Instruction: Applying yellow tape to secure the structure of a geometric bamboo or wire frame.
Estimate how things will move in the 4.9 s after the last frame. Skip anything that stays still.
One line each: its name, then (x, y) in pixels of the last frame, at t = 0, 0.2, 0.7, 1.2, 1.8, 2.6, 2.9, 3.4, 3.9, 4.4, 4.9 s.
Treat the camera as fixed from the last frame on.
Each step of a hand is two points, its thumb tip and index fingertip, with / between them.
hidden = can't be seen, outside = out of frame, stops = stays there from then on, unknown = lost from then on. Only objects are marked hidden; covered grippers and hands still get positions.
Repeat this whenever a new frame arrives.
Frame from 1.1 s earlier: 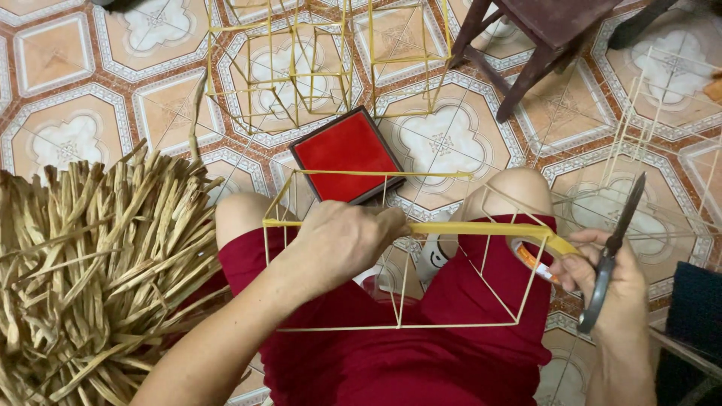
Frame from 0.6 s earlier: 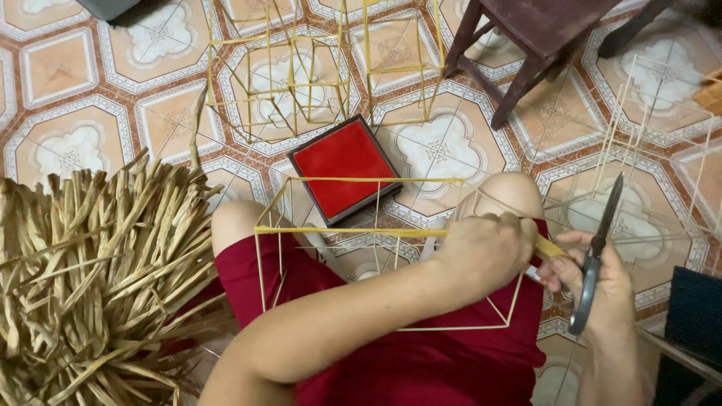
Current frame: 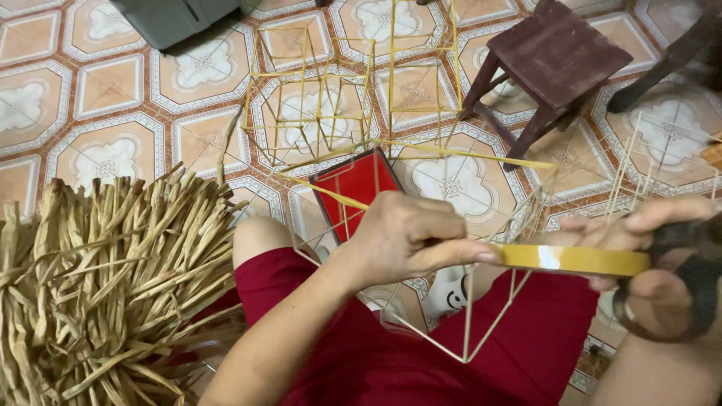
rectangular wire basket frame: (423, 246) (436, 271) (418, 271) (420, 265) (418, 266) (419, 268) (426, 273) (426, 225) (410, 234) (416, 231) (421, 232)
roll of yellow tape: (573, 261) (458, 279) (413, 293) (394, 293) (557, 207) (501, 234) (496, 248) (460, 209) (415, 218) (517, 223) (561, 250)
dark metal scissors: (683, 259) (542, 250) (493, 304) (436, 240) (602, 172) (545, 202) (546, 231) (496, 200) (434, 216) (552, 189) (588, 235)
left hand: (485, 258)/(444, 258) (399, 258)/(381, 266) (353, 287)/(359, 264) (348, 282)/(352, 269) (343, 271)/(342, 273) (414, 237)/(402, 240) (484, 215)/(476, 220) (414, 205)/(432, 229) (372, 213)/(363, 208) (386, 230)/(385, 229) (386, 241)/(378, 234)
right hand: (637, 280)/(623, 226) (508, 290)/(492, 249) (448, 322)/(437, 284) (410, 272)/(394, 266) (574, 203)/(571, 183) (516, 216)/(510, 208) (513, 235)/(507, 225) (466, 233)/(466, 198) (425, 239)/(416, 207) (529, 235)/(522, 186) (549, 257)/(559, 227)

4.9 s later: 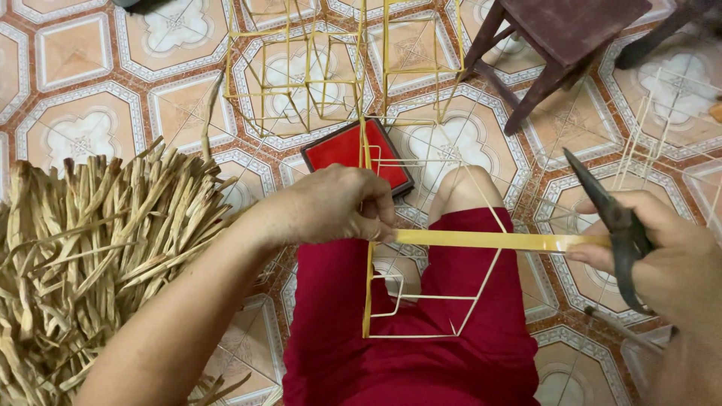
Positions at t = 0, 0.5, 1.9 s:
roll of yellow tape: (587, 242) (492, 252) (393, 235)
dark metal scissors: (619, 226) (542, 229) (399, 214)
left hand: (391, 245)/(381, 235) (418, 235)/(425, 227) (346, 249)/(339, 243)
right hand: (573, 251)/(585, 216) (514, 240)/(514, 219) (392, 249)/(389, 209)

